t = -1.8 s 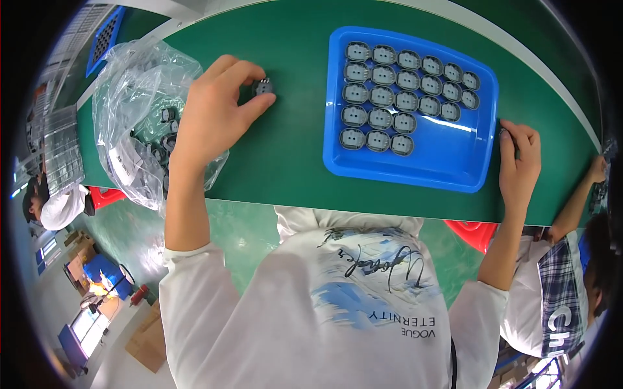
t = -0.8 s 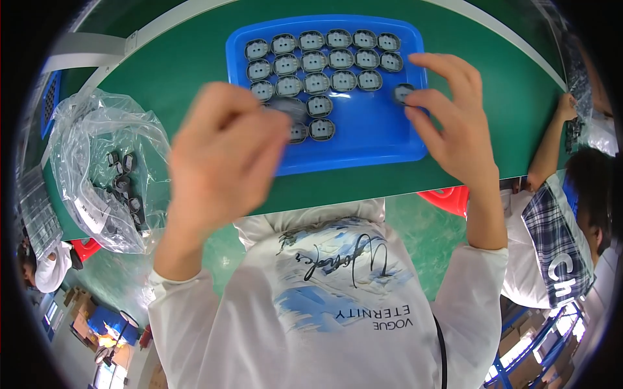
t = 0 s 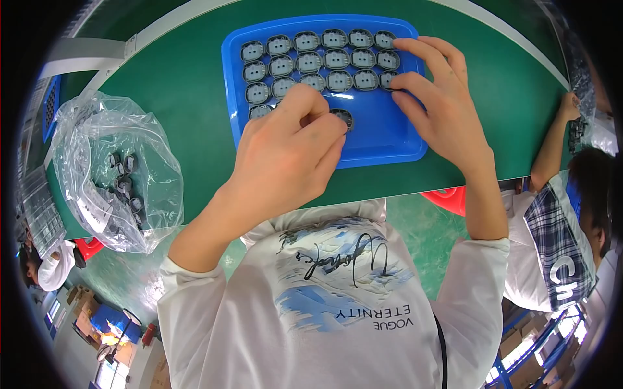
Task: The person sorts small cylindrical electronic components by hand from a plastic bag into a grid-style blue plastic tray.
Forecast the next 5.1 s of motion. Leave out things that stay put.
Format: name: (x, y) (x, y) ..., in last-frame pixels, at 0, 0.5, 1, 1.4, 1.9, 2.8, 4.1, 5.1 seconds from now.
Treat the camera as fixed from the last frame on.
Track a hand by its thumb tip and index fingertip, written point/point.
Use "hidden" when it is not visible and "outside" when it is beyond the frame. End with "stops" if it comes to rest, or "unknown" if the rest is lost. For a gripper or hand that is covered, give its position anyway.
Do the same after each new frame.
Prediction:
small grey round component: (342, 121) (346, 120) hidden hidden hidden (357, 101) stops
small grey round component: hidden hidden hidden hidden hidden hidden (199, 87) (284, 85)
small grey round component: hidden hidden hidden hidden hidden hidden (449, 94) (450, 110)
left hand: (332, 137)/(338, 130) (336, 137)/(341, 130) (351, 136)/(351, 130) (339, 124)/(336, 122) (339, 118)/(333, 116) (319, 28)/(333, 29) (188, 122)/(193, 94) (251, 103)/(257, 89)
right hand: (402, 95)/(401, 85) (376, 93)/(378, 82) (416, 85)/(417, 63) (401, 106)/(409, 87) (398, 103)/(399, 92) (398, 100)/(399, 70) (449, 101)/(452, 88) (464, 123)/(471, 116)

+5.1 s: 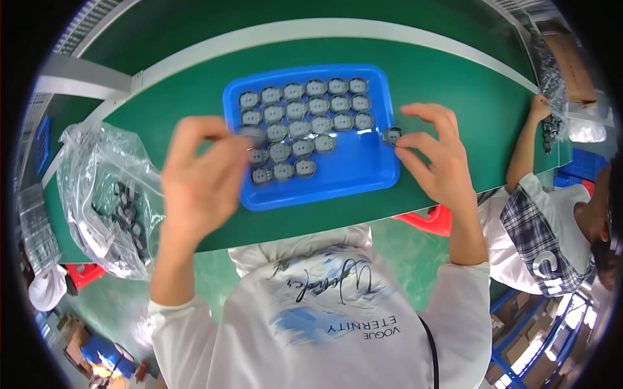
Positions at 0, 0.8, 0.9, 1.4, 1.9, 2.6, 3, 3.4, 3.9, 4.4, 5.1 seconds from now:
small grey round component: (250, 136) (323, 140) (304, 138) (183, 123) (191, 119) (343, 119) (336, 103) (329, 87) (321, 68) stops
small grey round component: (392, 136) (363, 155) (362, 153) (384, 114) (395, 103) (411, 104) (371, 129) (373, 127) (339, 69) stops
left hand: (227, 151)/(230, 141) (317, 159)/(324, 153) (299, 154)/(306, 147) (191, 135)/(188, 129) (197, 127)/(192, 121) (336, 139)/(333, 138) (345, 140)/(344, 139) (352, 144)/(352, 138) (125, 187)/(123, 180) (142, 159)/(131, 156) (114, 148)/(106, 149)
right hand: (406, 145)/(410, 137) (368, 163)/(372, 147) (371, 161)/(374, 143) (380, 119)/(388, 112) (405, 112)/(398, 95) (419, 118)/(419, 110) (387, 140)/(386, 133) (386, 141)/(384, 131) (403, 86)/(410, 76) (381, 77)/(385, 75) (375, 46)/(377, 47)

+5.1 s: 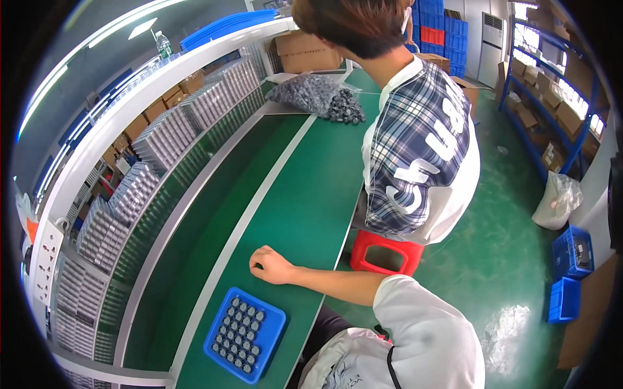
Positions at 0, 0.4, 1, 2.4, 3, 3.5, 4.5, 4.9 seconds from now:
left hand: outside outside (184, 342)/(175, 334) (221, 375)/(213, 369) (219, 375)/(214, 371) (218, 372)/(214, 371) (213, 369)/(210, 367) (220, 374)/(216, 374)
right hand: (254, 270)/(256, 269) (247, 254)/(248, 253) (205, 313)/(203, 324) (271, 284)/(273, 271) (279, 280)/(276, 272) (279, 276)/(278, 273) (274, 280)/(276, 277) (281, 278)/(279, 275)

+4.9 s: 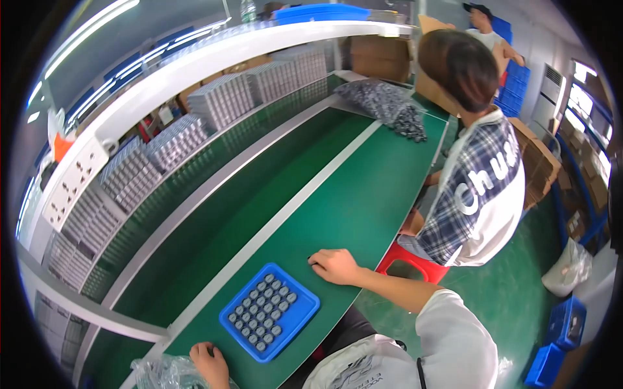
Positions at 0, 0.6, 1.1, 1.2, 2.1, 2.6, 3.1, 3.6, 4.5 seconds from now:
small grey round component: (209, 349) (228, 364) (289, 328) (296, 325) (290, 311) (287, 303) stops
small grey round component: (311, 261) (321, 268) (318, 292) (314, 303) (305, 317) (295, 294) stops
small grey round component: hidden hidden hidden hidden hidden (345, 255) (351, 270) (344, 264) (343, 259)
left hand: (214, 351)/(209, 351) (232, 369)/(226, 366) (285, 340)/(281, 336) (292, 335)/(289, 332) (294, 330)/(290, 329) (253, 350)/(247, 349) (240, 364)/(239, 365) (237, 365)/(235, 364) (230, 335)/(230, 334)
right hand: (315, 266)/(314, 263) (320, 272)/(319, 269) (316, 296)/(312, 294) (313, 308)/(308, 306) (306, 320)/(305, 316) (322, 285)/(312, 275) (338, 275)/(333, 265) (333, 267)/(329, 259) (335, 261)/(333, 255)

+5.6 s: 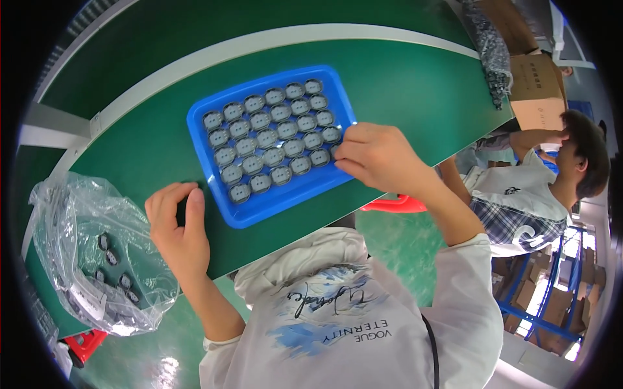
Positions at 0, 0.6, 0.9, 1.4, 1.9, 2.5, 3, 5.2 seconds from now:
blue plastic tray: (274, 145) (274, 145) (274, 145) (274, 145) (274, 145) (274, 145) (293, 157) (198, 35)
small grey round component: (336, 153) (325, 157) (320, 160) (320, 160) (320, 160) (320, 160) (320, 160) hidden
left hand: (196, 194)/(192, 189) (187, 195)/(185, 191) (177, 217)/(183, 211) (189, 270)/(186, 255) (121, 263)/(115, 263) (195, 211)/(179, 191) (243, 219)/(215, 189) (150, 58)/(124, 63)
right hand: (342, 164)/(345, 158) (328, 166)/(336, 164) (318, 178)/(322, 160) (270, 343)/(251, 324) (565, 226)/(568, 216) (448, 360)/(453, 360) (385, 157)/(379, 141) (286, 28)/(291, 19)

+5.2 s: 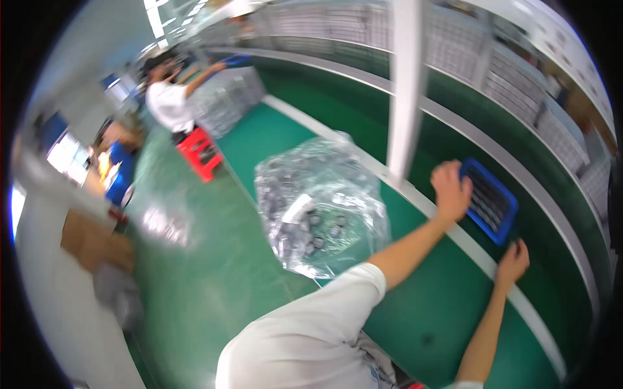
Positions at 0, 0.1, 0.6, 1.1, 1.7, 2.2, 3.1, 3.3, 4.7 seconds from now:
left hand: (459, 177)/(450, 160) (450, 180)/(445, 170) (462, 211)/(459, 210) (467, 224)/(464, 220) (471, 236)/(467, 234) (472, 235)/(466, 232) (474, 237)/(468, 233) (475, 239)/(470, 235) (481, 244)/(476, 240)

